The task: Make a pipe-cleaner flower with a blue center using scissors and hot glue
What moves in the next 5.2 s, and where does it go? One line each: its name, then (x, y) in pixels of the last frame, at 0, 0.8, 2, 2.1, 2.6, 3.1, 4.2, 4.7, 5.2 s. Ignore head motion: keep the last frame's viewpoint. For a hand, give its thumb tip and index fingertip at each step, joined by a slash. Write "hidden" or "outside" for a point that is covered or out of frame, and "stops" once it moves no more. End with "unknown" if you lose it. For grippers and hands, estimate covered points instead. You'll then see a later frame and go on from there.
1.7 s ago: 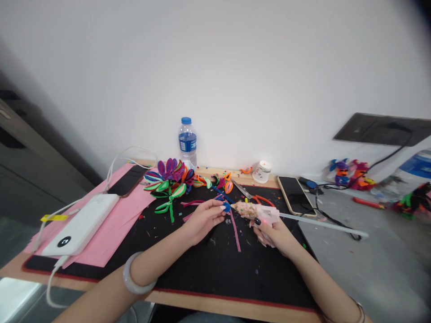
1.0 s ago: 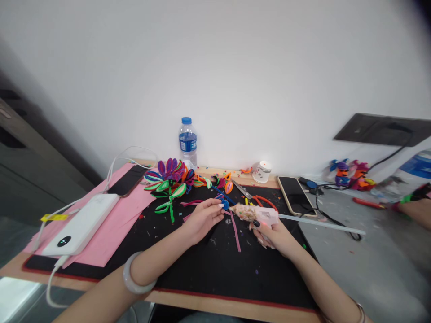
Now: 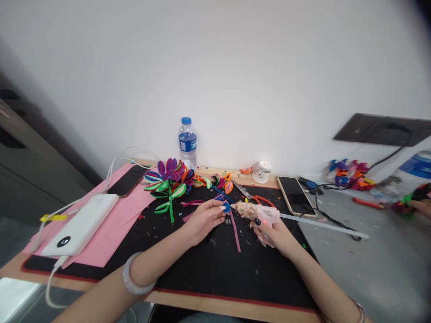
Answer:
pink hot glue gun: (263, 214) (263, 214) (309, 189) (329, 189) (341, 199) (338, 217) stops
blue pipe-cleaner coil: (227, 207) (226, 205) (226, 205) (226, 206) (225, 204) (225, 203) (233, 216) stops
long blue pipe cleaner: (225, 196) (225, 196) (225, 196) (225, 196) (225, 196) (225, 196) (231, 193) (250, 197) (252, 199)
left hand: (225, 210)/(223, 206) (224, 208)/(221, 204) (223, 207)/(221, 204) (224, 208)/(222, 205) (222, 206)/(221, 202) (223, 206)/(221, 202) (231, 217)/(229, 211) stops
right hand: (255, 219)/(252, 224) (255, 220)/(253, 227) (297, 201)/(307, 190) (312, 201)/(334, 191) (337, 211)/(351, 207) (341, 221)/(349, 227) (240, 199)/(237, 199) (252, 199)/(250, 193) (253, 200)/(249, 189)

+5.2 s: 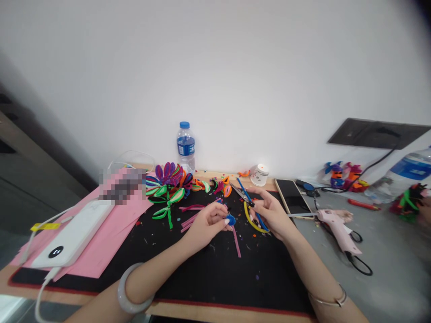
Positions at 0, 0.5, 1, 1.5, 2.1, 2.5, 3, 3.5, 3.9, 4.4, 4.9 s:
blue pipe-cleaner coil: (231, 220) (228, 215) (225, 212) (225, 213) (221, 207) (219, 205) (220, 205) (220, 206) (219, 205) (222, 207) (224, 209)
long blue pipe cleaner: (252, 205) (249, 204) (246, 208) (246, 208) (241, 207) (240, 208) (240, 208) (238, 209) (238, 209) (237, 213) (239, 215)
left hand: (231, 222)/(228, 215) (226, 216)/(224, 211) (225, 212)/(222, 208) (226, 212)/(221, 207) (221, 207)/(218, 204) (218, 205)/(216, 203) (218, 206)/(216, 204) (218, 206)/(216, 203) (218, 205)/(215, 203) (222, 209)/(219, 207) (224, 209)/(220, 207)
right hand: (251, 203)/(247, 193) (248, 205)/(241, 205) (245, 208)/(237, 206) (246, 208)/(237, 204) (249, 209)/(235, 201) (249, 211)/(234, 202) (248, 210)/(233, 203) (247, 211)/(233, 205) (248, 213)/(232, 205) (243, 217)/(230, 204) (242, 217)/(228, 207)

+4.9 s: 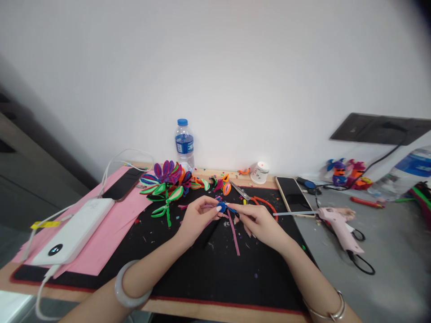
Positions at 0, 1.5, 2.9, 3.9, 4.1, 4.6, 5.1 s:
blue pipe-cleaner coil: (222, 207) (224, 211) (226, 216) (226, 216) (226, 216) (225, 214) (224, 213)
long blue pipe cleaner: (238, 214) (247, 221) (260, 229) (261, 229) (260, 229) (256, 229) (248, 241)
left hand: (222, 207)/(219, 205) (222, 213)/(225, 207) (226, 216)/(226, 213) (225, 216)/(227, 214) (225, 216)/(228, 214) (224, 212)/(226, 212) (223, 210)/(224, 209)
right hand: (241, 215)/(227, 205) (242, 217)/(230, 208) (247, 219)/(235, 215) (247, 219)/(235, 216) (245, 219)/(235, 217) (244, 219)/(234, 217) (237, 224)/(232, 229)

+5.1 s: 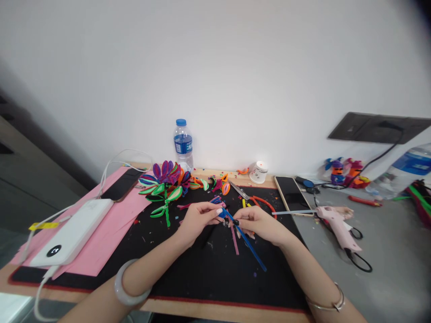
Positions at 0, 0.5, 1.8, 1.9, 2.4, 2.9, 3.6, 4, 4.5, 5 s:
long blue pipe cleaner: (246, 240) (248, 240) (227, 247) (226, 247) (218, 247) (213, 243) (211, 239) stops
left hand: (222, 210)/(223, 208) (223, 210)/(223, 208) (223, 210)/(223, 209) (223, 210)/(223, 209) (225, 211)/(225, 209) (227, 212)/(226, 211) (226, 213)/(227, 213) (225, 212)/(226, 210) (226, 213)/(227, 213) (227, 214)/(229, 215)
right hand: (236, 223)/(231, 228) (236, 222)/(234, 227) (227, 224)/(230, 231) (226, 224)/(230, 232) (225, 225)/(228, 234) (224, 224)/(225, 232) (223, 224)/(227, 230) (225, 223)/(233, 209) (226, 224)/(232, 221) (227, 225)/(232, 222)

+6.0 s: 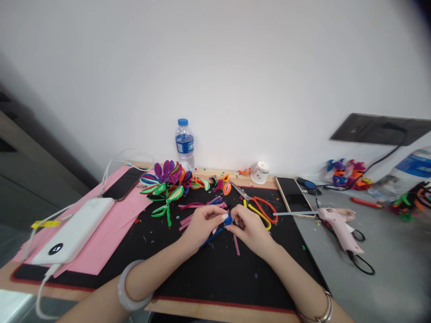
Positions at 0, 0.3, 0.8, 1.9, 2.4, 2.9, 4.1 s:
blue pipe-cleaner coil: (228, 219) (228, 219) (228, 220) (227, 220) (227, 220) (227, 220) (224, 211)
long blue pipe cleaner: (210, 238) (211, 237) (214, 234) (215, 232) (216, 232) (213, 236) (228, 240)
left hand: (228, 215)/(229, 217) (228, 216)/(229, 217) (229, 216)/(229, 218) (228, 216)/(228, 217) (228, 216)/(229, 217) (228, 216)/(229, 218) (223, 209)/(221, 201)
right hand: (228, 226)/(234, 223) (228, 226)/(234, 223) (228, 227)/(234, 224) (227, 226)/(232, 223) (227, 227)/(233, 224) (227, 227)/(232, 224) (243, 205)/(245, 216)

